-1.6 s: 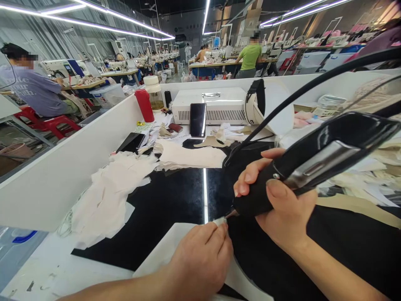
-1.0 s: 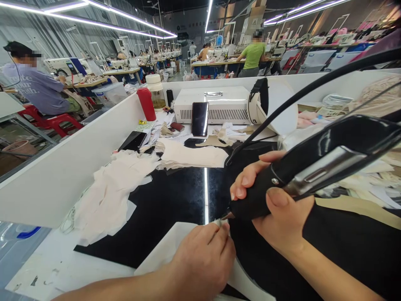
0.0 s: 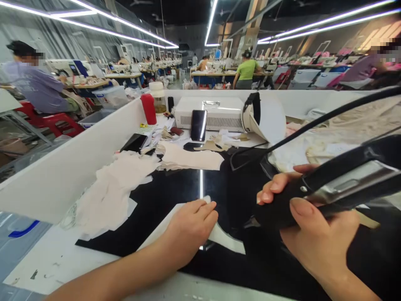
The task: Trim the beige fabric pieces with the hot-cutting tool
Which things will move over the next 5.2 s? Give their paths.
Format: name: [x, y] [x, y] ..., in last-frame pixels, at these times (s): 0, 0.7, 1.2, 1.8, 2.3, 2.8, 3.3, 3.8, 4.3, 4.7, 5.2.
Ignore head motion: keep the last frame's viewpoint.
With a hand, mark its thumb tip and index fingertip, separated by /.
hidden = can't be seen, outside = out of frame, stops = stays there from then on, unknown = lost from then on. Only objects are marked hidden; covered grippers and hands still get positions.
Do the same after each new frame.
black corded hot-cutting tool: [341, 184] [375, 231] [365, 237] [363, 237] [365, 237] [363, 231] [364, 230] [370, 236] [372, 239] [377, 253] [372, 240]
left hand: [205, 217]/[212, 220] [229, 245]/[231, 251] [234, 245]/[226, 255] [236, 246]/[228, 255] [235, 244]/[226, 256] [235, 251]/[226, 265] [233, 251]/[225, 263] [239, 254]/[226, 261] [217, 242]/[214, 256] [220, 259]/[215, 272] [223, 264]/[219, 276]
right hand: [289, 194]/[296, 174] [329, 250]/[320, 206] [326, 251]/[319, 209] [323, 249]/[319, 207] [326, 252]/[319, 208] [323, 247]/[319, 207] [320, 243]/[318, 207] [315, 244]/[319, 209] [319, 246]/[321, 213] [326, 263]/[326, 221] [320, 247]/[322, 211]

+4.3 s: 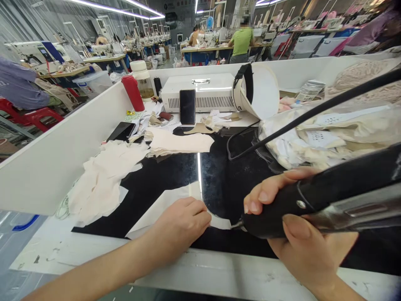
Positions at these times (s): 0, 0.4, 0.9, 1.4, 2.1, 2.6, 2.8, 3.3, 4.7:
black corded hot-cutting tool: [331, 196] [333, 209] [331, 197] [332, 212] [324, 217] [309, 207] [308, 223] [310, 228] [314, 231]
beige seamed fabric piece: [177, 203] [175, 210] [175, 210] [177, 210] [179, 213] [179, 215] [179, 215] [177, 217] [177, 218]
left hand: [206, 217]/[204, 229] [208, 231]/[204, 241] [210, 234]/[208, 244] [212, 233]/[214, 237] [206, 245]/[215, 245] [208, 246]/[215, 245] [210, 248]/[220, 242] [204, 250]/[217, 244] [207, 253]/[216, 245]
right hand: [282, 208]/[292, 180] [285, 222]/[295, 186] [283, 210]/[292, 178] [286, 224]/[297, 187] [283, 225]/[298, 186] [274, 219]/[281, 185] [280, 248]/[281, 196] [287, 250]/[284, 198] [291, 259]/[276, 204]

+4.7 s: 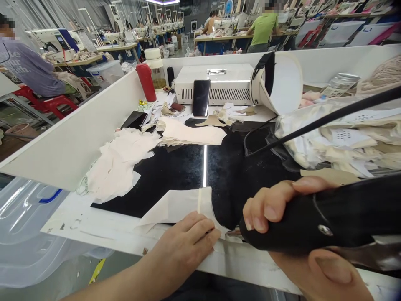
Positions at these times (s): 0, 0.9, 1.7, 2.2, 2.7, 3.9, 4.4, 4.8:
black corded hot-cutting tool: [341, 222] [343, 217] [346, 213] [341, 192] [349, 197] [351, 142] [320, 155] [309, 157]
beige seamed fabric piece: [185, 206] [185, 208] [183, 206] [183, 203] [183, 203] [194, 217] [190, 218] [189, 218]
left hand: [213, 239]/[222, 233] [209, 245]/[221, 237] [211, 240]/[220, 229] [216, 233]/[221, 219] [216, 234]/[221, 220] [208, 200]/[215, 195] [210, 214]/[221, 202] [210, 214]/[222, 202]
right hand: [314, 244]/[297, 195] [320, 239]/[311, 188] [305, 222]/[309, 181] [301, 211]/[302, 170] [309, 210]/[310, 172] [293, 154]/[290, 137] [284, 169]/[262, 154] [258, 165]/[262, 155]

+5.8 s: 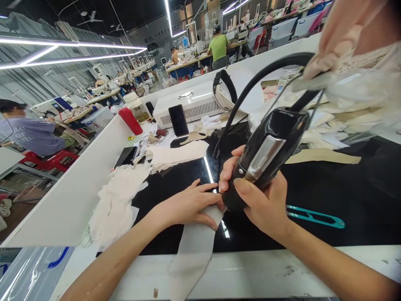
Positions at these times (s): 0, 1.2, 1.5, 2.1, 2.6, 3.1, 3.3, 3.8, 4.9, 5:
black corded hot-cutting tool: [264, 157] [277, 169] [282, 173] [281, 183] [249, 148] [237, 142] [237, 141] [246, 144] [261, 149] [260, 151]
beige seamed fabric piece: [197, 241] [194, 243] [197, 239] [205, 236] [208, 236] [205, 237] [204, 238] [204, 236] [205, 232] [206, 232]
left hand: [220, 230]/[224, 214] [196, 219]/[206, 223] [198, 205]/[208, 203] [199, 211]/[208, 209] [200, 211]/[209, 211] [200, 213]/[209, 211] [200, 213]/[209, 211] [201, 216]/[208, 214] [198, 220]/[213, 214] [198, 220]/[213, 215]
right hand: [231, 176]/[235, 163] [231, 193]/[238, 173] [234, 197]/[241, 173] [248, 193]/[255, 167] [209, 164]/[224, 147] [193, 162]/[207, 147] [193, 164]/[206, 149] [202, 168]/[215, 151] [211, 174]/[222, 156] [211, 177]/[221, 158]

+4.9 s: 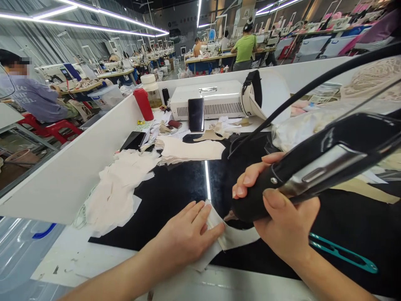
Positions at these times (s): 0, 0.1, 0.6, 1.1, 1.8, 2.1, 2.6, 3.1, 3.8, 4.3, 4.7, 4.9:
black corded hot-cutting tool: [320, 167] [318, 169] [355, 180] [367, 203] [367, 186] [356, 183] [328, 178] [357, 140] [373, 148] stops
beige seamed fabric piece: [210, 238] [210, 239] [213, 240] [194, 226] [196, 229] [198, 230] [199, 231] [200, 249] [211, 242] [197, 209] [192, 154] [192, 149]
left hand: [203, 224]/[220, 221] [203, 224]/[220, 222] [210, 228]/[223, 222] [217, 237]/[229, 240] [226, 241]/[236, 235] [226, 241]/[239, 235] [223, 239]/[238, 235] [216, 214]/[217, 217] [221, 201]/[207, 191] [195, 153]/[185, 170] [173, 130]/[172, 134] [174, 131]/[171, 132]
right hand: [259, 185]/[265, 164] [257, 188]/[263, 166] [300, 194]/[303, 168] [299, 212]/[309, 186] [292, 206]/[295, 177] [279, 200]/[285, 174] [267, 193]/[271, 169] [306, 189]/[323, 160] [216, 196]/[210, 197] [189, 169]/[187, 166] [200, 148]/[201, 146] [206, 137]/[209, 137]

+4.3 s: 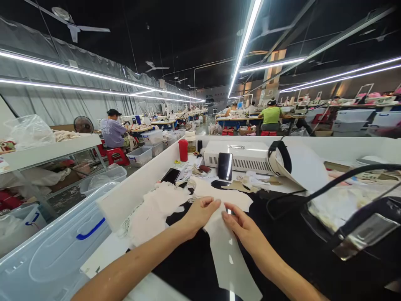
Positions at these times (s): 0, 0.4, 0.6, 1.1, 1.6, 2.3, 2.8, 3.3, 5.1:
beige seamed fabric piece: [227, 249] [223, 198] [222, 193] [219, 195] stops
beige seamed fabric piece: hidden hidden hidden hidden [166, 210] [162, 209] [174, 208] [208, 246] [224, 249]
left hand: [226, 198]/[215, 211] [207, 173]/[205, 176] [206, 174]/[203, 173] [201, 184]/[197, 183] [171, 197]/[168, 192] [164, 202]/[161, 198] [183, 205]/[175, 206] [215, 232]/[207, 232] outside/[224, 280]
right hand: [220, 210]/[217, 208] [230, 194]/[230, 193] [236, 186]/[238, 186] [234, 194]/[235, 190] [226, 215]/[222, 213] [223, 251]/[221, 250] [215, 241]/[213, 229] [203, 254]/[203, 262] unknown

